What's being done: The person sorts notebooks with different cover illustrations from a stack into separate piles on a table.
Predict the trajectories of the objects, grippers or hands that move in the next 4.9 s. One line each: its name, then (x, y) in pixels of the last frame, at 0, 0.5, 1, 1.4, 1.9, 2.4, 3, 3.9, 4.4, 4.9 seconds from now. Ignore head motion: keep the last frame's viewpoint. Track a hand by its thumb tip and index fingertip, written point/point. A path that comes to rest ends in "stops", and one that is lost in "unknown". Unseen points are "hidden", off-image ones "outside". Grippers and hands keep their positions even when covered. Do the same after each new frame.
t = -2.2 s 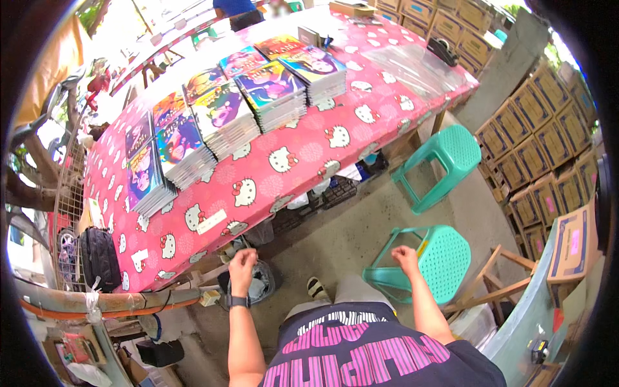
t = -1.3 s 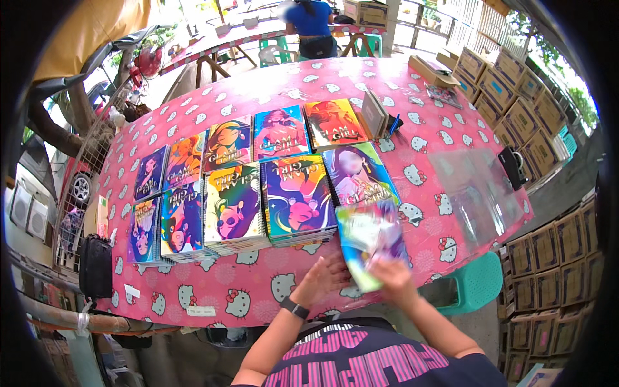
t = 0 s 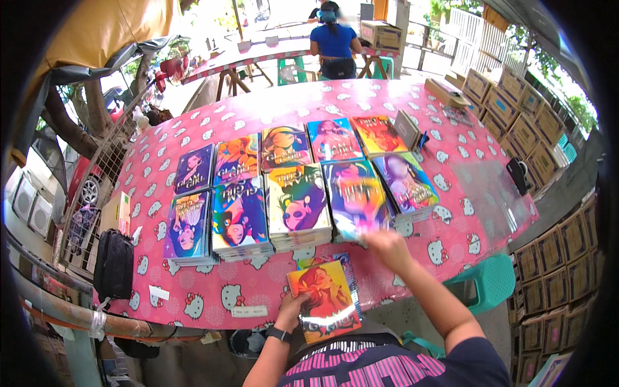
red and yellow notebook: (324, 300) (295, 272) hidden hidden hidden hidden hidden hidden hidden hidden
purple notebook with yellow band: (358, 201) (322, 306) (292, 304) hidden hidden hidden hidden hidden hidden hidden
blue notebook with pink girl: (334, 140) (336, 138) (315, 258) (270, 299) (267, 286) hidden hidden hidden hidden hidden
cream notebook with sunglasses girl: (297, 200) (297, 200) (297, 200) (291, 254) (307, 289) (276, 317) hidden hidden hidden hidden
notebook with golden-haired girl: (285, 147) (285, 147) (285, 147) (285, 147) (285, 148) (236, 267) (264, 297) (213, 282) hidden hidden
dark blue and teal notebook: (239, 213) (239, 213) (239, 213) (239, 213) (239, 213) (239, 213) (239, 213) (234, 312) (249, 296) hidden
notebook with orange-haired girl: (237, 159) (237, 159) (237, 159) (237, 159) (237, 159) (237, 159) (237, 159) (218, 165) (230, 311) (211, 277)
violet notebook with blue-haired girl: (188, 225) (188, 225) (188, 225) (188, 225) (188, 225) (188, 225) (188, 225) (188, 225) (187, 235) (235, 301)
left hand: (308, 294)/(310, 287) (300, 298)/(293, 288) (258, 284)/(273, 278) (261, 288)/(271, 285) (295, 306)/(272, 290) (224, 292)/(252, 284) (254, 305)/(250, 294) (205, 309)/(218, 305) (209, 308)/(219, 304) (226, 310)/(225, 300)
right hand: (369, 244)/(364, 238) (331, 164)/(327, 147) (327, 277)/(314, 257) (301, 294)/(294, 285) (280, 166)/(283, 162) (269, 300)/(265, 286) (252, 244)/(245, 206) (229, 170)/(227, 170) (203, 269)/(192, 258) (209, 179)/(203, 170)

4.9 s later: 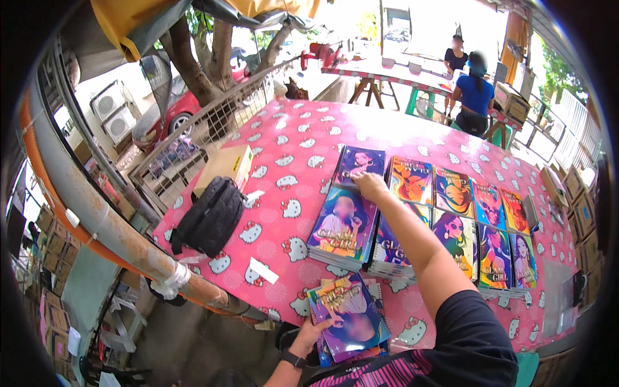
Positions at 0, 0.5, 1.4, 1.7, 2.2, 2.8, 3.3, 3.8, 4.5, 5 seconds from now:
navy notebook with purple-haired girl: (361, 166) (349, 328) hidden hidden hidden hidden hidden hidden hidden hidden
bundle of notebooks with blue back cover: hidden hidden (491, 311) (484, 314) (513, 332) (572, 298) (555, 294) (558, 292) stops
green and purple notebook: (523, 260) (523, 260) (523, 260) (523, 260) (523, 260) (523, 260) (523, 260) (523, 260) (523, 260) (514, 316)
left hand: (333, 322)/(331, 310) (335, 331)/(333, 318) (469, 336)/(467, 315) (466, 336)/(461, 320) (501, 326)/(506, 310) (563, 295)/(569, 294) (550, 296)/(552, 282) (553, 300)/(547, 290) (528, 314)/(520, 312) (498, 308)/(500, 309)
right hand: (359, 186)/(353, 174) (373, 319)/(390, 291) (496, 327)/(511, 295) (485, 332)/(499, 307) (521, 332)/(513, 324) (578, 293)/(573, 288) (561, 292)/(560, 287) (563, 289)/(560, 284) (531, 280)/(535, 261) (518, 333)/(516, 315)

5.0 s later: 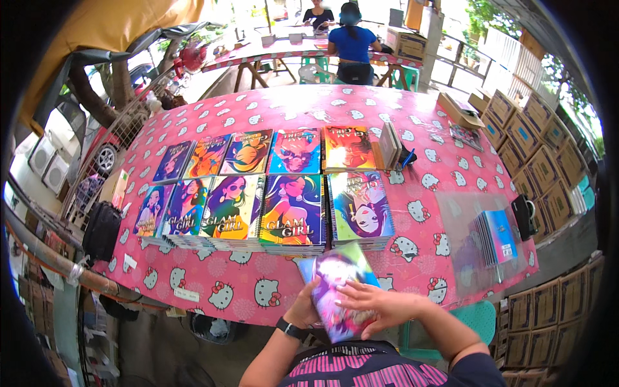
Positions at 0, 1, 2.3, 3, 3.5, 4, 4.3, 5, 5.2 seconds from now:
green and purple notebook: (340, 290) (250, 314) hidden hidden hidden hidden hidden hidden hidden
red and yellow notebook: (348, 148) (273, 300) hidden (272, 267) (273, 283) (271, 287) hidden hidden hidden
purple notebook with yellow band: (292, 209) (292, 209) (236, 302) hidden hidden hidden hidden hidden hidden
purple notebook with yellow band: hidden hidden (269, 290) (298, 297) (275, 239) (294, 209) stops
blue notebook with pink girl: (295, 151) (295, 151) (234, 244) (246, 295) (244, 293) (243, 293) (229, 293) (240, 287) (233, 285)
cream notebook with sunglasses girl: (232, 206) (232, 206) (232, 206) (232, 206) (232, 206) (232, 206) (210, 232) (208, 288) (204, 289)
notebook with golden-haired girl: (248, 152) (248, 152) (248, 152) (248, 152) (248, 152) (248, 152) (248, 152) (251, 151) (203, 207)
left hand: (318, 276)/(340, 276) (259, 300)/(260, 289) (222, 281)/(226, 283) (228, 291)/(226, 280) (227, 290)/(225, 278) (218, 284)/(219, 278) (194, 273)/(210, 272) (197, 280)/(201, 274) (185, 273)/(197, 272)
right hand: (364, 313)/(342, 289) (277, 307)/(264, 278) (272, 250)/(262, 245) (311, 281)/(326, 270) (283, 213)/(294, 211) (260, 208)/(269, 179) (223, 262)/(214, 248) (255, 156)/(253, 154) (211, 198)/(211, 194)

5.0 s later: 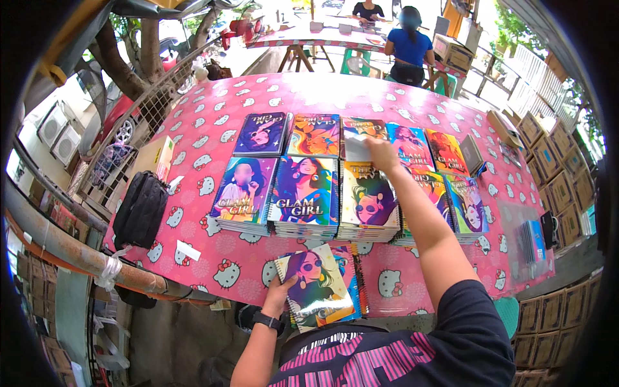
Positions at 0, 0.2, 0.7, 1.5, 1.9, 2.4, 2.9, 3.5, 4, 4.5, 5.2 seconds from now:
notebook with golden-haired girl: (365, 139) (352, 194) (320, 287) hidden hidden hidden hidden hidden hidden hidden hidden
dark blue and teal notebook: (305, 191) (305, 191) (302, 192) (302, 281) hidden hidden hidden hidden hidden hidden hidden
notebook with orange-haired girl: (314, 134) (314, 134) (314, 134) (313, 136) (295, 281) (296, 306) hidden hidden hidden hidden hidden
violet notebook with blue-haired girl: (245, 190) (245, 190) (245, 190) (245, 190) (245, 190) (255, 254) (285, 294) hidden hidden hidden hidden
navy notebook with purple-haired girl: (261, 133) (261, 133) (261, 133) (261, 133) (261, 133) (261, 133) (255, 134) (289, 295) hidden hidden hidden
bundle of notebooks with blue back cover: hidden hidden hidden hidden hidden hidden hidden hidden (363, 267) (366, 257) (442, 290)
left hand: (296, 277)/(296, 270) (284, 271)/(294, 268) (302, 277)/(297, 269) (291, 281)/(289, 270) (286, 280)/(284, 266) (232, 274)/(262, 271) (266, 290)/(267, 282) (277, 302)/(269, 283) (337, 293)/(321, 253) (351, 280)/(339, 259) (409, 280)/(413, 260)
right hand: (371, 146)/(367, 143) (371, 186)/(367, 180) (305, 223)/(302, 199) (320, 147)/(316, 145) (318, 305)/(309, 298) (281, 282)/(276, 279) (270, 150)/(265, 147) (319, 280)/(330, 259) (391, 285)/(395, 238) (377, 277)/(381, 244) (447, 300)/(453, 275)

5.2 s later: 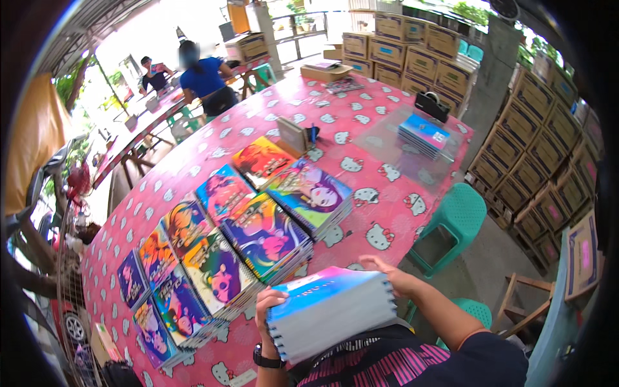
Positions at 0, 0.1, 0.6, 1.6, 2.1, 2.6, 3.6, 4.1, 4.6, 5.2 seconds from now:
purple notebook with yellow band: (263, 233) (263, 233) (263, 233) (263, 233) (263, 233) (263, 233) (272, 229) (312, 244) (302, 323) (306, 310)
bundle of notebooks with blue back cover: (331, 310) (384, 282) (398, 175) (359, 166) stops
green and purple notebook: (309, 193) (309, 193) (309, 193) (309, 193) (342, 220) (317, 310) hidden hidden hidden hidden
red and yellow notebook: (263, 161) (263, 161) (263, 161) (263, 161) (263, 161) (266, 162) (307, 324) (311, 336) stops
blue notebook with pink girl: (225, 192) (225, 192) (225, 192) (225, 192) (225, 192) (225, 192) (225, 192) (230, 190) (244, 181) (285, 331)
left hand: (302, 314)/(286, 300) (348, 285)/(344, 269) (386, 198)/(371, 192) (373, 200)/(353, 198) (311, 270)/(327, 255) (307, 320)/(302, 314) (269, 327)/(255, 320) (233, 204)/(212, 201) (237, 198)/(207, 199) (285, 352)/(269, 354)
right hand: (364, 294)/(351, 268) (406, 255)/(386, 258) (414, 166)/(403, 154) (366, 171)/(367, 149) (367, 255)/(351, 244) (268, 182)/(258, 171) (285, 227)/(291, 200) (328, 239)/(321, 229) (313, 323)/(324, 311) (302, 300)/(307, 286)

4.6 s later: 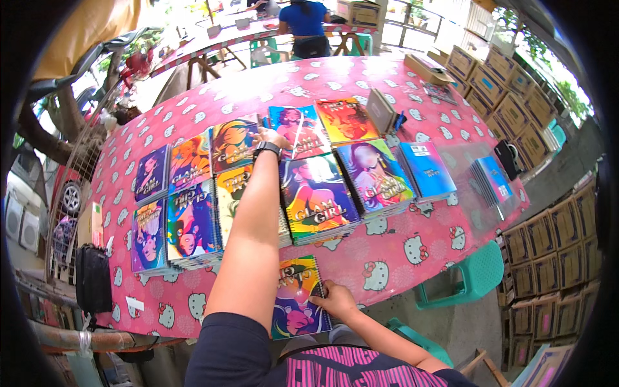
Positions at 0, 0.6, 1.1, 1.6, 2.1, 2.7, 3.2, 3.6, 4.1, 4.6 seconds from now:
purple notebook with yellow band: (297, 296) (308, 286) hidden hidden hidden hidden hidden hidden hidden hidden
blue notebook with pink girl: (298, 131) (276, 297) (282, 295) (282, 295) hidden hidden hidden hidden hidden hidden
cream notebook with sunglasses girl: (234, 198) (234, 198) (239, 207) (288, 295) (307, 281) hidden hidden hidden hidden hidden
notebook with golden-haired girl: (237, 141) (237, 141) (223, 145) (226, 147) (273, 295) (258, 300) (258, 300) hidden hidden hidden
dark blue and teal notebook: (192, 222) (192, 222) (192, 222) (192, 222) (192, 222) (187, 235) (203, 233) (303, 278) hidden hidden
notebook with orange-haired girl: (191, 160) (191, 160) (191, 160) (191, 160) (191, 160) (182, 165) (143, 254) (239, 320) (144, 311) (144, 311)
violet notebook with blue-haired girl: (149, 235) (149, 235) (149, 235) (149, 235) (149, 235) (149, 235) (149, 235) (149, 235) (149, 243) (234, 253)
left hand: (284, 144)/(252, 133) (266, 318)/(250, 313) (214, 154)/(209, 149) (220, 143)/(205, 140) (254, 301)/(239, 301) (192, 177)/(172, 170) (163, 257)/(161, 243) (267, 307)/(238, 293) (150, 257)/(133, 252) (139, 190)/(130, 189)
right hand: (307, 300)/(322, 293) (309, 275)/(319, 263) (253, 202)/(274, 176) (310, 292)/(327, 282) (313, 260)/(322, 248) (195, 241)/(208, 202) (219, 220)/(222, 202) (299, 279)/(322, 256) (156, 238)/(171, 214) (254, 251)/(261, 214)

